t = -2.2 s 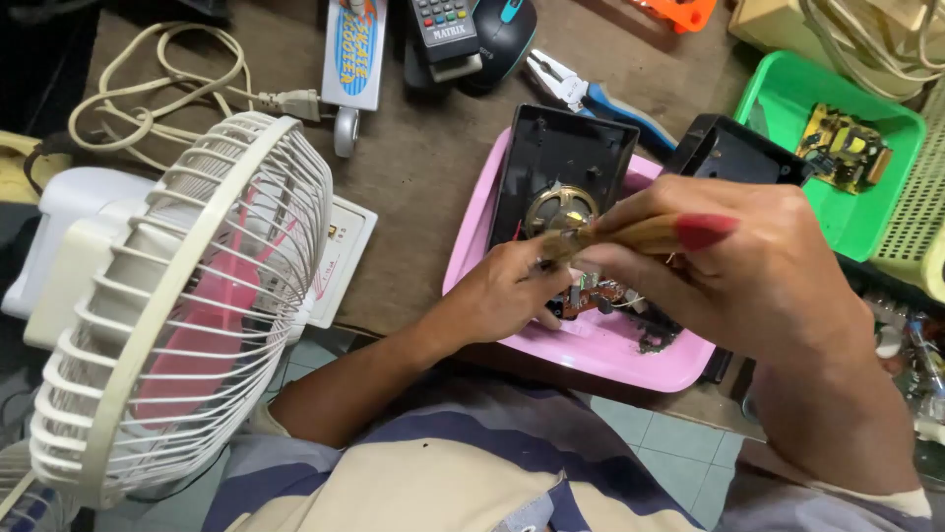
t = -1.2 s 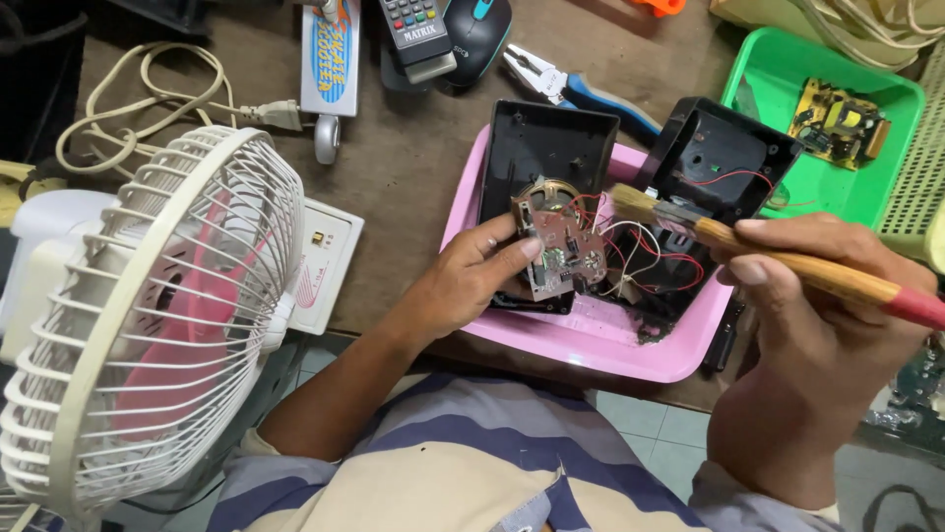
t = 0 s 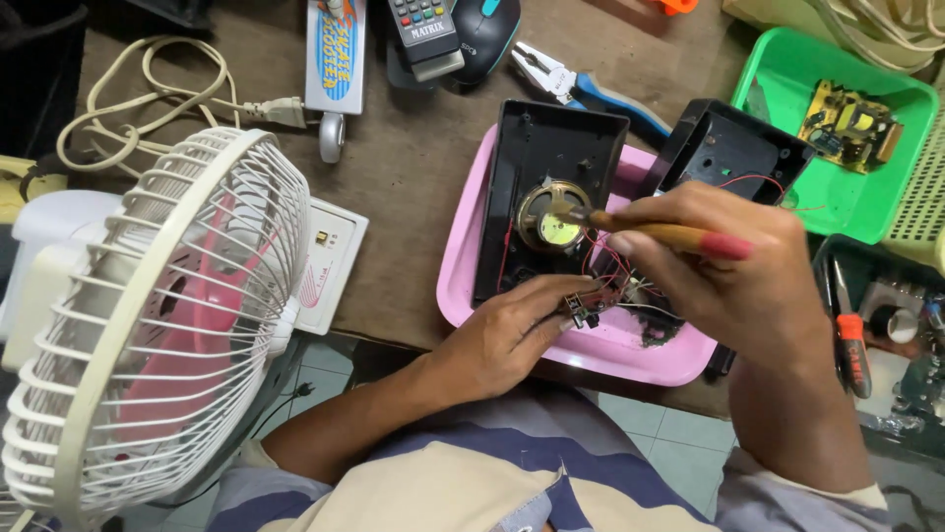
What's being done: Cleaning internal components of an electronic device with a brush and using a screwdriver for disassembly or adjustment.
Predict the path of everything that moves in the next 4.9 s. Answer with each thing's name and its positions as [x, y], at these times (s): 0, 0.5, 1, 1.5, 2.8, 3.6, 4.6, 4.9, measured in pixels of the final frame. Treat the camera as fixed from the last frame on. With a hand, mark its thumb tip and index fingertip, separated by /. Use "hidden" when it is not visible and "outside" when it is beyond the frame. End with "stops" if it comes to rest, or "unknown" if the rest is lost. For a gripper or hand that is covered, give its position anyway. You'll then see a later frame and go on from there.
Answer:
wooden paintbrush with red tip: [650, 232] [594, 192] [638, 180] [662, 155] [612, 161] [564, 124] [582, 113] [576, 134]
brown circuit board with wires: [586, 301] [575, 293] stops
left hand: [565, 319]/[594, 285] [556, 307]/[582, 282] [555, 301]/[582, 270] [557, 297]/[584, 269] [554, 291]/[573, 288] [553, 294]/[552, 303] [552, 293]/[541, 307] [552, 294]/[542, 306]
right hand: [616, 241]/[615, 222] [562, 207]/[568, 195] [605, 189]/[625, 187] [618, 151]/[640, 154] [607, 179]/[585, 161] [526, 128]/[541, 136] [541, 107]/[561, 103] [532, 135]/[552, 128]

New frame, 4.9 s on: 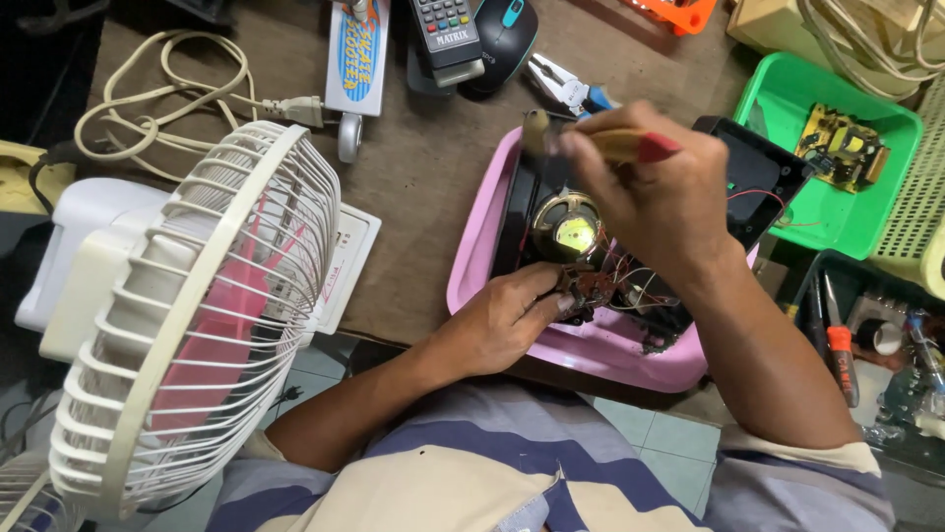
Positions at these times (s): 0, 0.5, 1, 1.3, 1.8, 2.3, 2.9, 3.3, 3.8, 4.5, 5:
wooden paintbrush with red tip: [602, 142] [792, 160] [587, 343] [545, 324] [544, 349] [575, 337] [604, 313] [605, 300] [643, 300] [668, 320] [633, 321]
brown circuit board with wires: [588, 291] [586, 264] [607, 217] [596, 212] stops
left hand: [565, 298]/[554, 309] [570, 273]/[583, 271] [595, 204]/[612, 201] [586, 198]/[610, 187] [582, 203]/[601, 192] [585, 198]/[608, 190] [587, 196]/[570, 217] [588, 192]/[555, 214] [591, 199]/[583, 219] [585, 198]/[579, 212] [583, 198]/[579, 213]
right hand: [559, 140]/[578, 135] [770, 140]/[785, 134] [565, 357]/[584, 335] [514, 315]/[526, 300] [521, 357]/[526, 346] [558, 350]/[555, 322] [576, 317]/[584, 307] [581, 297]/[608, 306] [612, 301]/[629, 298] [637, 315]/[648, 309] [598, 322]/[620, 305]

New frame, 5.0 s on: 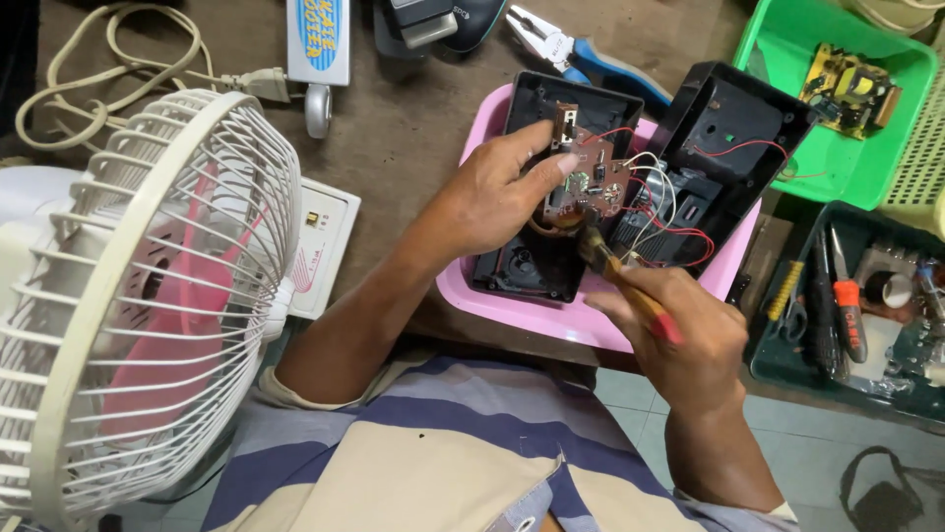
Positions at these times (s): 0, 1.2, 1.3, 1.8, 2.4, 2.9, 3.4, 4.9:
wooden paintbrush with red tip: [629, 288] [746, 301] [789, 296] [755, 168] [641, 135] [603, 145] [596, 155] [853, 173]
brown circuit board with wires: [586, 171] [557, 188] [547, 197] [549, 250] [556, 255] [556, 253] [557, 251] [548, 229]
left hand: [569, 158]/[567, 176] [544, 171]/[569, 149] [531, 188]/[558, 162] [529, 252]/[558, 236] [544, 248]/[567, 230] [539, 245]/[565, 222] [542, 244]/[556, 238] [534, 223]/[557, 217]
right hand: [592, 291]/[615, 272] [724, 296]/[734, 277] [780, 294]/[783, 277] [718, 174]/[729, 173] [617, 152]/[634, 157] [589, 149]/[634, 152] [586, 158]/[632, 161] [813, 165]/[850, 144]

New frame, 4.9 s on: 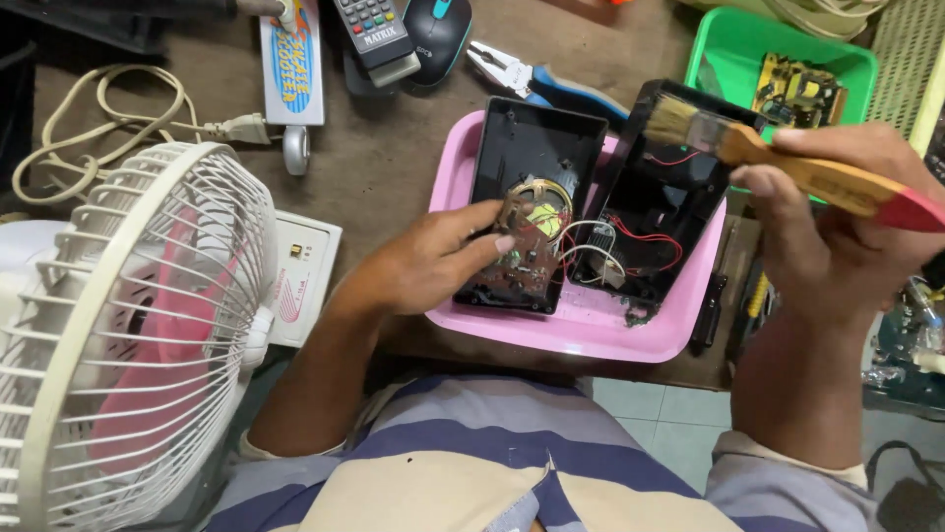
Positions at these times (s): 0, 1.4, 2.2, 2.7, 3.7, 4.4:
wooden paintbrush with red tip: [790, 170] [778, 354] [785, 234] [729, 254] stops
brown circuit board with wires: [527, 244] [512, 155] [495, 157] stops
left hand: [505, 239]/[529, 231] [585, 174]/[585, 130] [682, 139]/[688, 58] [689, 129]/[675, 72] [685, 117]/[650, 101] [684, 118]/[645, 107]
right hand: [753, 165]/[785, 144] [767, 345]/[777, 339] [763, 224]/[793, 223] [702, 252]/[721, 248] [694, 257]/[710, 255] [703, 247]/[698, 265]

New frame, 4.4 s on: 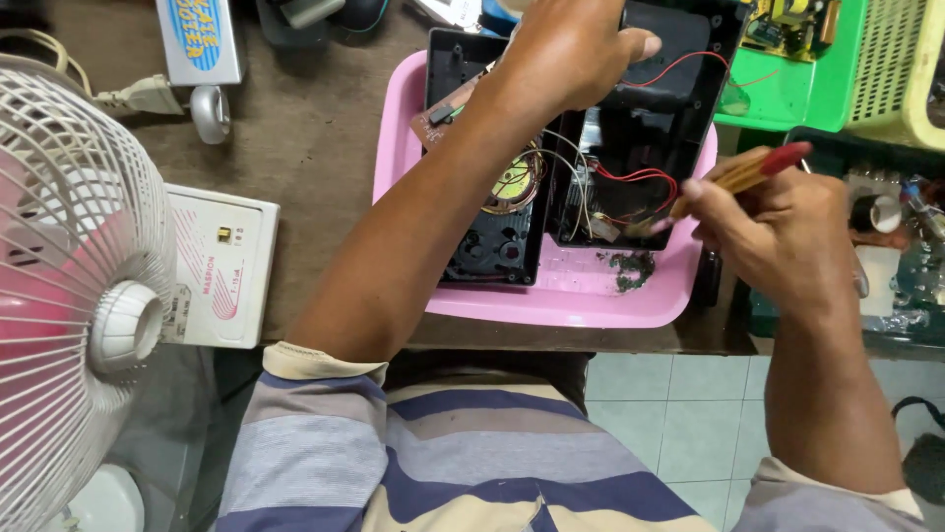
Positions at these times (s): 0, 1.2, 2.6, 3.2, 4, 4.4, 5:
wooden paintbrush with red tip: [719, 188] [779, 202] [751, 238] [742, 236] [728, 216] [697, 211] [836, 150]
black plastic back cover with battery compartment: [642, 124] [684, 119] [701, 126] [708, 125] [709, 123] [710, 122] [708, 131]
left hand: [655, 41]/[611, 35] [702, 57]/[670, 9] [719, 85]/[681, 35] [717, 85]/outside [710, 74]/outside [714, 73]/[714, 0] [707, 83]/outside
right hand: [690, 182]/[687, 206] [764, 187]/[750, 218] [716, 234]/[713, 223] [726, 228]/[735, 214] [715, 202]/[708, 182] [680, 203]/[678, 183] [799, 172]/[819, 133]

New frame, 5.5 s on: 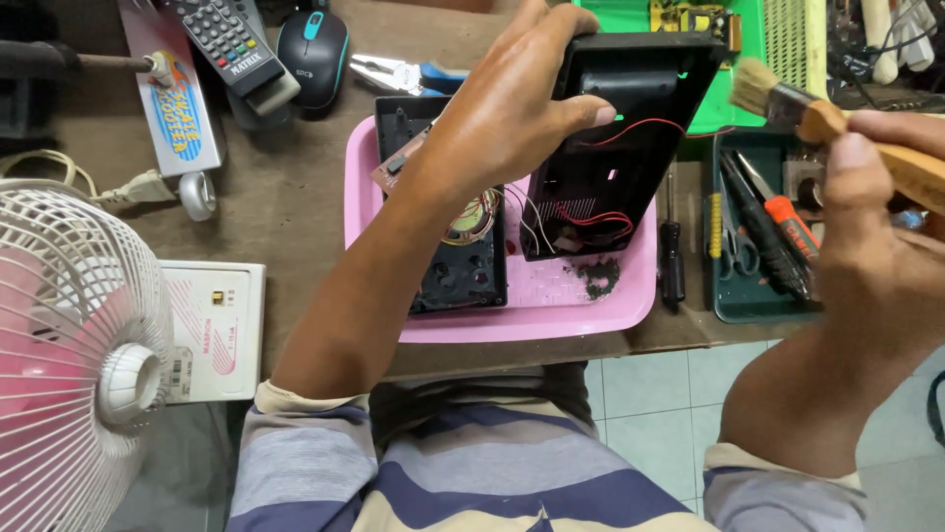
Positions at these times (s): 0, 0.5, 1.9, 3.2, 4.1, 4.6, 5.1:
wooden paintbrush with red tip: [871, 148] [816, 166] [696, 241] [693, 284] [659, 270] [662, 245] [661, 264]
black plastic back cover with battery compartment: [617, 148] [614, 146] [611, 145] [599, 128] [595, 122] hidden hidden
left hand: [610, 110]/[595, 54] [609, 109]/[592, 52] [603, 107]/[597, 25] [586, 80]/[560, 31] [579, 66]/[546, 48] unknown
right hand: [867, 126]/[855, 127] [804, 148]/[811, 137] [677, 225]/[680, 227] [676, 300]/[686, 275] [651, 296]/[644, 264] [649, 261]/[649, 239] [656, 291]/[642, 258]

